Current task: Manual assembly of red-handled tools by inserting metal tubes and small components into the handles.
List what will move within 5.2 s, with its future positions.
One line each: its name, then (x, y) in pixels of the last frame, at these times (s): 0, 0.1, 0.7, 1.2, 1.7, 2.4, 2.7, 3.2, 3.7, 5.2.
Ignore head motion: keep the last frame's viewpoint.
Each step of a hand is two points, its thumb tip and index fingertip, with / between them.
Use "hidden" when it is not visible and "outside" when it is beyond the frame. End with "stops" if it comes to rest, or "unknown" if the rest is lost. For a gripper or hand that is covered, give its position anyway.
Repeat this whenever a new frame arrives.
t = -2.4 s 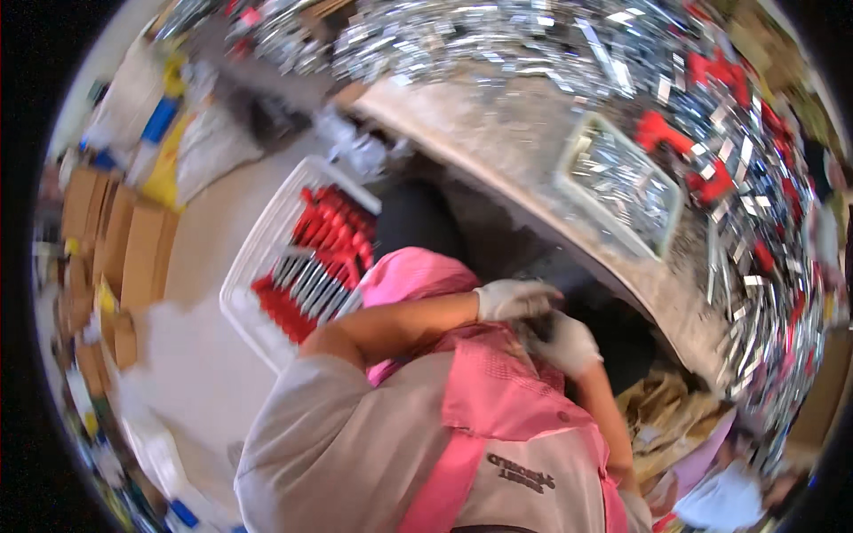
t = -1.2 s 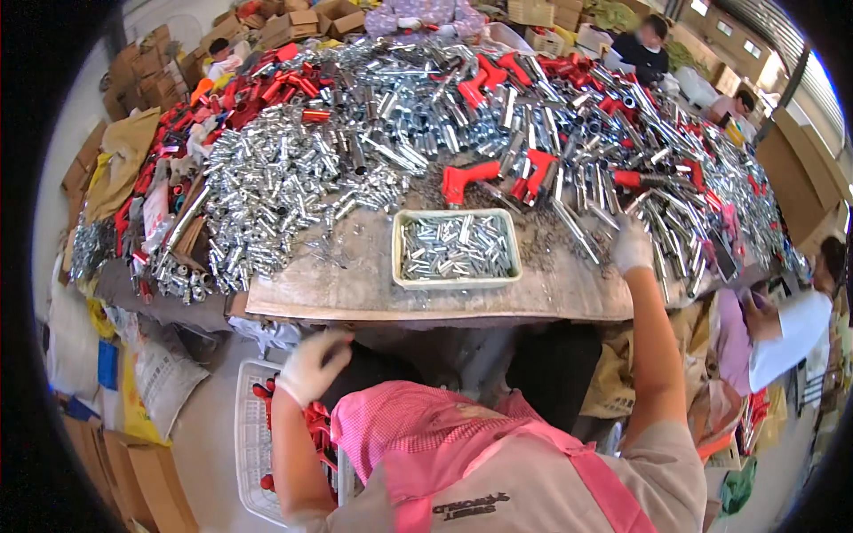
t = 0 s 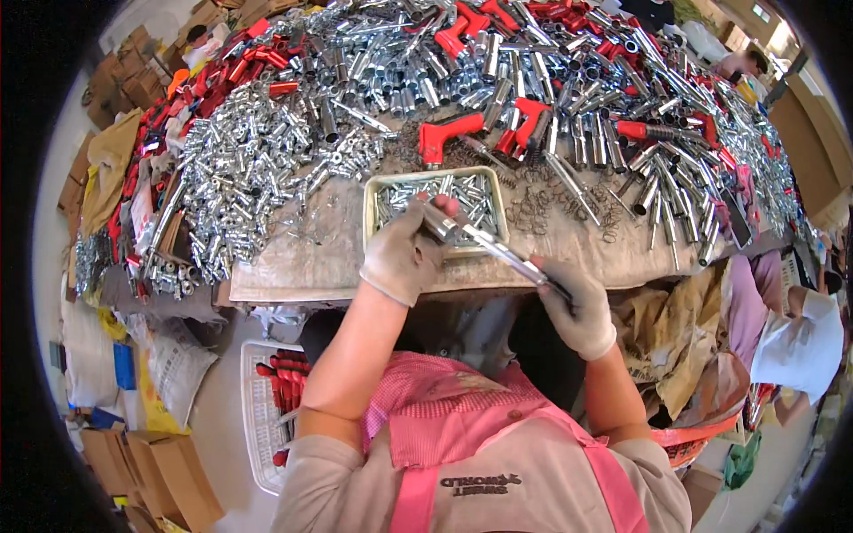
steel barrel with piston rod: (482, 241) (478, 261) (465, 289) (450, 272) (483, 295) (467, 290) (464, 289) (412, 290) (427, 278) hidden
short slotted steel sleeve: hidden hidden hidden hidden (613, 144) (534, 237) (503, 262) (419, 267) (439, 263) hidden
long steel outer tube: hidden hidden hidden hidden hidden hidden hidden hidden (499, 206) (404, 305)
left hand: (416, 204)/(425, 197) (420, 218)/(430, 213) (467, 281)/(462, 268) (447, 267)/(466, 255) (474, 291)/(488, 281) (451, 288)/(467, 278) (447, 298)/(456, 283) (407, 308)/(412, 284) (407, 286)/(420, 285) (383, 297)/(402, 303)
right hand: (545, 290)/(539, 261) (528, 301)/(520, 273) (498, 312)/(499, 277) (545, 227)/(543, 207) (603, 153)/(608, 148) (526, 260)/(513, 236) (507, 282)/(490, 258) (500, 108)/(484, 106) (506, 200)/(493, 187) (469, 219)/(469, 206)

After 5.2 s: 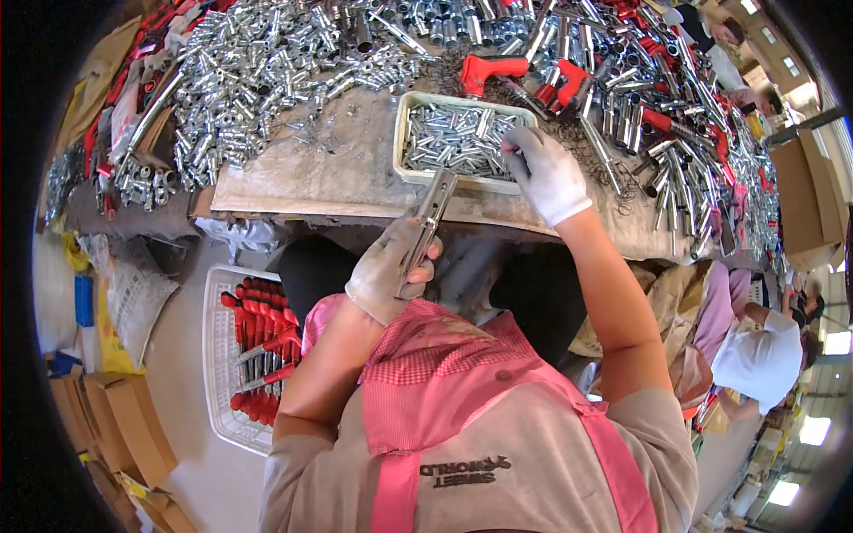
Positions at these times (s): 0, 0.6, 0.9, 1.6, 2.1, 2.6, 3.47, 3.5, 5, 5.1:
long steel outer tube: (426, 232) (429, 234) (448, 229) (475, 276) (494, 259) (507, 258) (338, 100) (341, 97) (433, 251) (423, 254)
small steel pin: (508, 151) (468, 187) (465, 216) hidden hidden hidden hidden hidden hidden hidden
red cylindrical sleeve: hidden hidden hidden hidden (580, 107) (540, 178) (580, 132) (582, 133) (458, 225) (448, 227)
dark coil spring: hidden hidden hidden hidden hidden hidden hidden hidden (522, 189) (558, 162)
left hand: (406, 219)/(423, 230) (410, 222)/(429, 227) (437, 232)/(442, 213) (462, 284)/(487, 268) (482, 281)/(494, 248) (510, 273)/(498, 247) (362, 117)/(345, 105) (357, 113)/(342, 102) (470, 257)/(458, 228) (459, 258)/(444, 230)
right hand: (507, 157)/(510, 144) (489, 192)/(479, 182) (478, 222)/(478, 212) (544, 93)/(529, 92) (585, 118)/(574, 101) (534, 186)/(533, 169) (582, 138)/(590, 115) (583, 142)/(589, 120) (546, 187)/(538, 172) (575, 158)/(568, 146)

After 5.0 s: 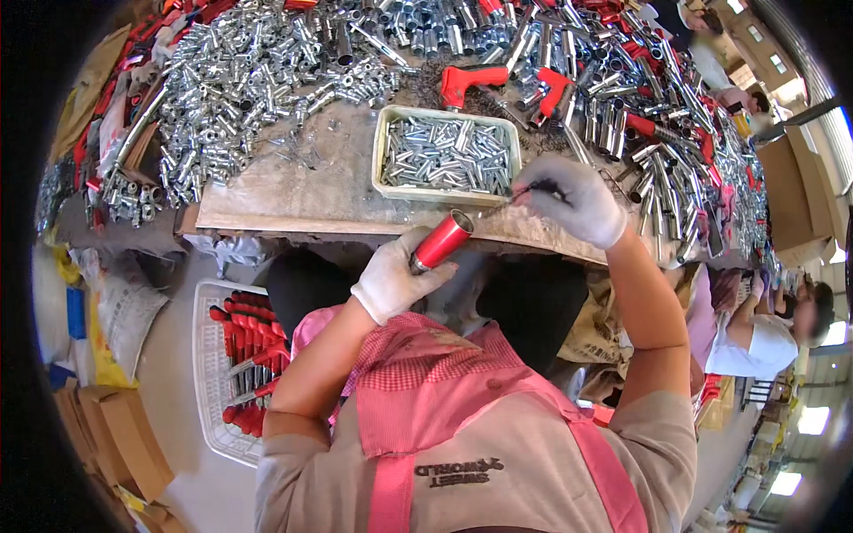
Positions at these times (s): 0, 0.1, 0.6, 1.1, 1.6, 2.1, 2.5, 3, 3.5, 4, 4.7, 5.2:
long steel outer tube: (416, 266) (406, 270) (397, 254) (399, 266) (399, 289) (407, 294) (404, 293) (385, 322) (382, 310) (364, 331) (396, 319) (369, 314)
red cylindrical sleeve: (441, 240) (431, 242) (411, 213) (396, 212) (393, 231) (424, 242) (409, 246) (410, 253) (398, 250) (361, 263) (430, 296) (380, 285)
dark coil spring: (504, 204) (541, 175) (479, 198) (467, 228) (463, 252) (456, 277) (448, 265) (452, 286) (448, 287) (454, 285) (463, 281) (397, 249)
left hand: (453, 273)/(441, 243) (442, 274)/(427, 245) (438, 252)/(431, 213) (435, 250)/(426, 240) (429, 266)/(425, 256) (445, 281)/(439, 278) (436, 276)/(428, 267) (426, 306)/(425, 298) (419, 293)/(415, 278) (384, 316)/(394, 286) (442, 336)/(437, 264) (399, 303)/(383, 285)
right hand: (528, 201)/(520, 186) (557, 171)/(550, 158) (502, 184)/(493, 177) (493, 229)/(486, 218) (492, 245)/(489, 236) (466, 278)/(465, 269) (458, 263)/(456, 246) (472, 284)/(463, 270) (472, 286)/(467, 278) (545, 212)/(537, 216) (456, 294)/(456, 273) (488, 88)/(475, 59)

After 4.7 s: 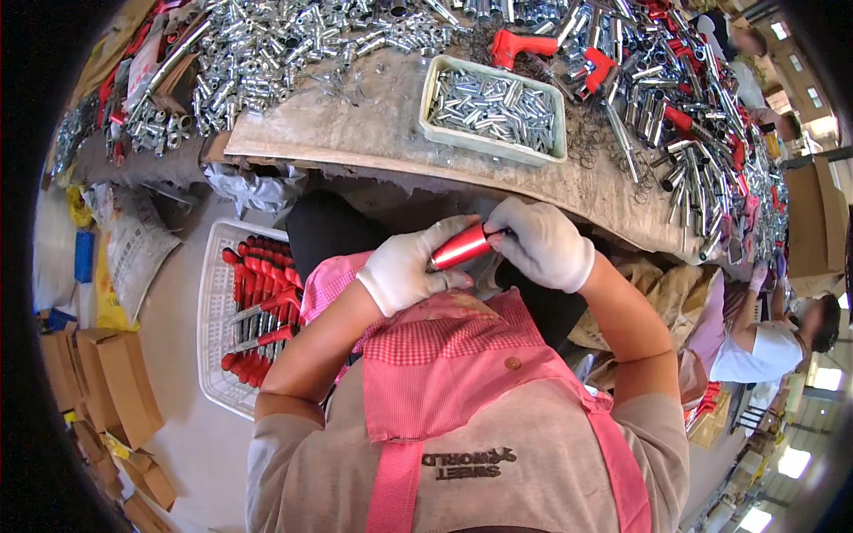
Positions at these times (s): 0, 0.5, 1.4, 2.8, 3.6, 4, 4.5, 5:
long steel outer tube: (424, 266) (394, 261) (425, 331) (332, 153) (337, 173) (346, 181) (373, 209) (350, 193)
red cylindrical sleeve: (461, 247) (410, 233) (460, 324) (431, 228) (349, 256) (344, 260) (338, 266) (333, 272)
dark coil spring: (498, 233) (431, 199) hidden hidden hidden hidden hidden hidden
red pistol-grip handle: (517, 45) (520, 51) (525, 309) (508, 301) (353, 295) (255, 249) (253, 269) (307, 307)
small stepped steel nozzle: hidden hidden hidden hidden hidden (395, 46) (424, 163) (368, 133)
left hand: (469, 290)/(472, 216) (427, 252)/(413, 233) (453, 359)/(466, 339) (347, 120)/(371, 124) (318, 177)/(349, 158) (339, 205)/(352, 194) (370, 230)/(369, 197) (341, 209)/(363, 199)
right hand: (490, 246)/(493, 224) (534, 60)/(524, 31) (530, 306)/(518, 300) (492, 268)/(442, 263) (422, 31)/(417, 19) (422, 48)/(406, 41) (427, 124)/(423, 122) (458, 14)/(446, 16)

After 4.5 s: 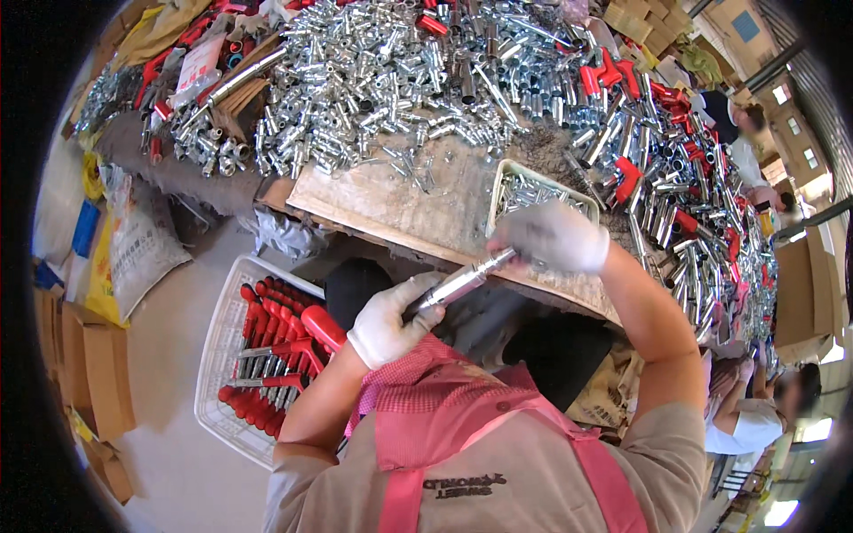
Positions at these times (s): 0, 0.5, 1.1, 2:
long steel outer tube: (444, 292) (427, 274) (503, 324) (503, 352)
red pistol-grip handle: (327, 329) (384, 374) (397, 336) (402, 350)
small stepped steel nozzle: (497, 260) (453, 223) hidden hidden
knurled steel front sleeve: hidden hidden (556, 316) (561, 346)
left hand: (439, 310)/(441, 279) (421, 290)/(435, 281) (506, 336)/(513, 320) (522, 364)/(525, 340)
right hand: (507, 227)/(499, 221) (536, 119)/(524, 117) (575, 327)/(563, 308) (589, 333)/(588, 296)

